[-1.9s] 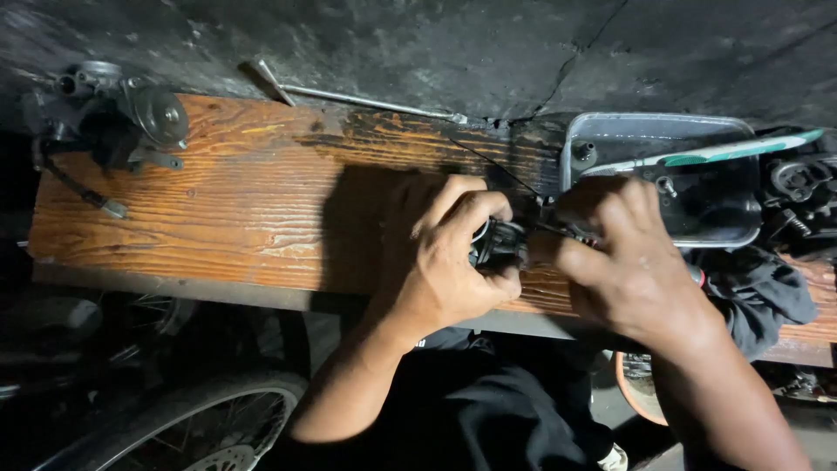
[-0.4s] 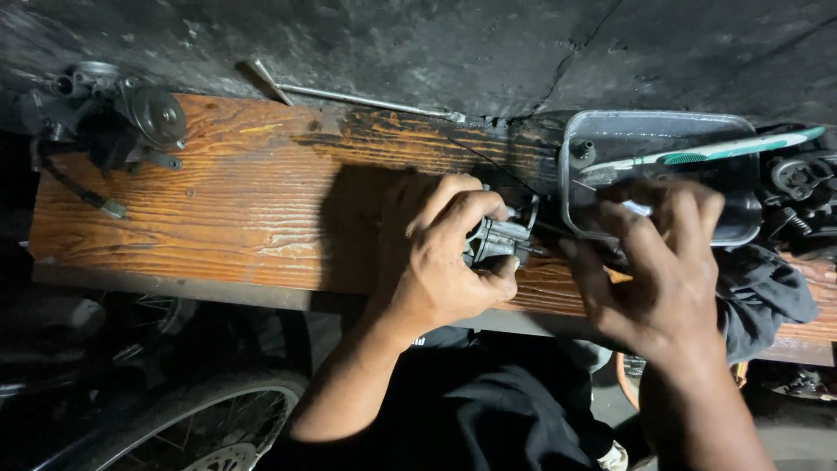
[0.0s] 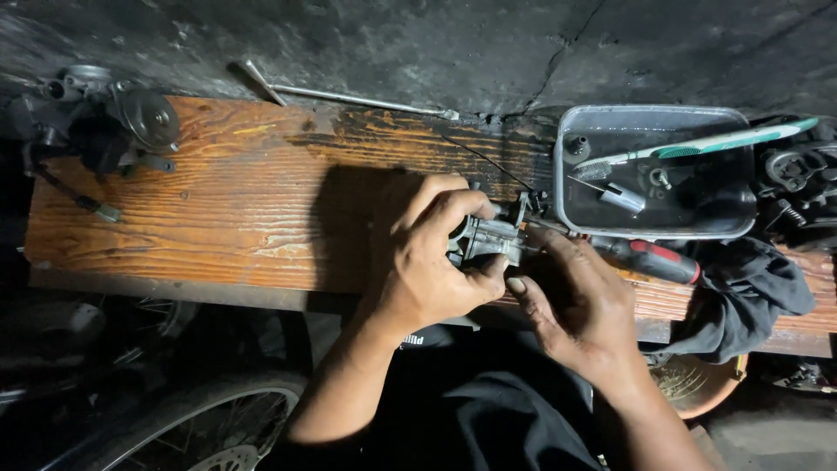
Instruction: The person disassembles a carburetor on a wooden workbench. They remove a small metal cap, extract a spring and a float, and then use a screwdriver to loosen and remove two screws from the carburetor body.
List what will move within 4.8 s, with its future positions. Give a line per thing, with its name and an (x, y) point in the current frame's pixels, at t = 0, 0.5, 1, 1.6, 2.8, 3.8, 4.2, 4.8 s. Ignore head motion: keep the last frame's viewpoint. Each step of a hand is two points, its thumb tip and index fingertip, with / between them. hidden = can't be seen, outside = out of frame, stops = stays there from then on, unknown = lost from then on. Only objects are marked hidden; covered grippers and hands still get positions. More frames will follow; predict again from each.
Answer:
carburetor body with black hose: (471, 239) (467, 241) (469, 241) (463, 237) (442, 215) (443, 216) (443, 217) (450, 222)
metal float bowl cover: (496, 242) (493, 245) (495, 245) (494, 249) (480, 223) (477, 227) (477, 227) (487, 225)
left hand: (504, 251)/(487, 212) (494, 258)/(477, 217) (500, 261)/(483, 218) (475, 330)/(478, 207) (429, 223)/(408, 157) (448, 265)/(456, 189) (447, 262)/(453, 191) (458, 283)/(459, 190)
right hand: (519, 284)/(535, 234) (508, 277)/(523, 219) (512, 274)/(524, 225) (518, 271)/(524, 224) (497, 268)/(518, 204) (477, 260)/(494, 186) (470, 254)/(491, 184) (481, 241)/(497, 193)

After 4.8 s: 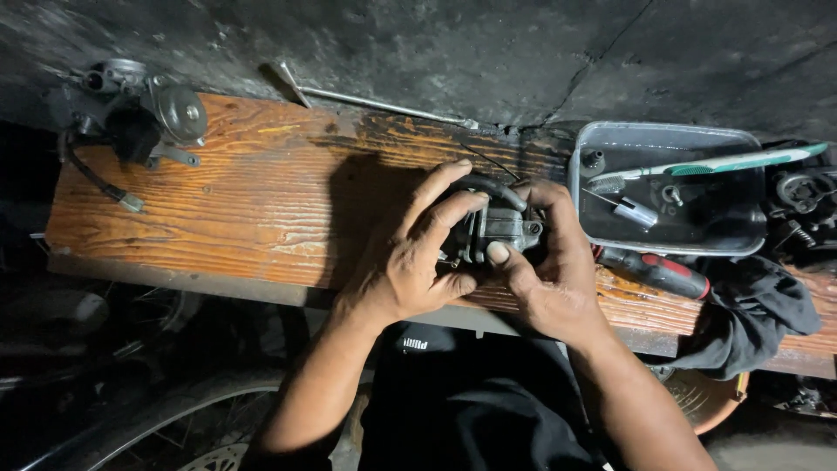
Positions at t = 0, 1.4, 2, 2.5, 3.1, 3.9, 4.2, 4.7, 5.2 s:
metal float bowl cover: (506, 230) (531, 241) (650, 242) (713, 218) (694, 202) (693, 191) (695, 186) (703, 195) (708, 198)
left hand: (478, 285)/(481, 195) (496, 285)/(489, 206) stops
right hand: (500, 246)/(517, 200) (511, 270)/(554, 208) (625, 264)/(690, 211) (671, 215)/(748, 181) (647, 208)/(721, 193) (643, 200)/(724, 182) (638, 203)/(722, 173) (655, 196)/(728, 162) (559, 287)/(576, 266)

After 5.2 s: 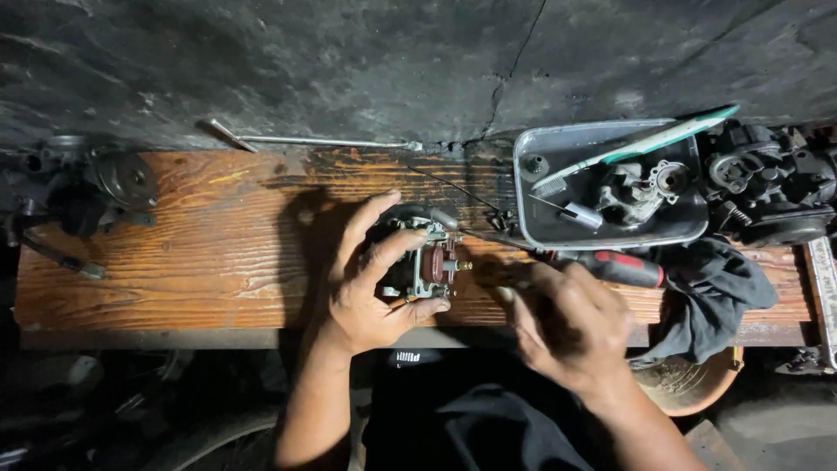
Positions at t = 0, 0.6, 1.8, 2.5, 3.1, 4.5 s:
right hand: (510, 301)/(525, 277) (463, 264)/(468, 283) (510, 262)/(486, 275) (472, 277)/(477, 288) (465, 280)/(467, 277) (461, 279)/(466, 279)

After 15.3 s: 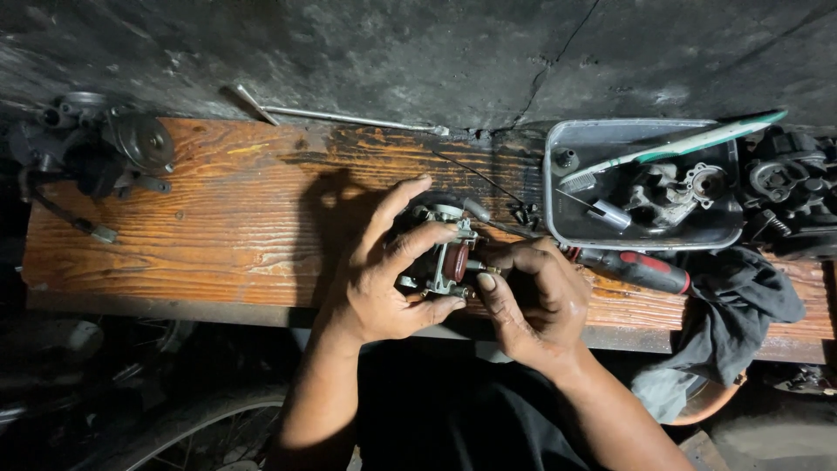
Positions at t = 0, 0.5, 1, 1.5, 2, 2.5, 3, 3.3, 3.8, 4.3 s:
right hand: (486, 274)/(499, 268) (488, 271)/(501, 270) (487, 275)/(501, 268) (491, 268)/(499, 268) (491, 274)/(499, 268) (491, 272)/(498, 269) (491, 275)/(496, 272) (493, 273)/(503, 258) (490, 273)/(501, 268) (507, 275)/(516, 270)

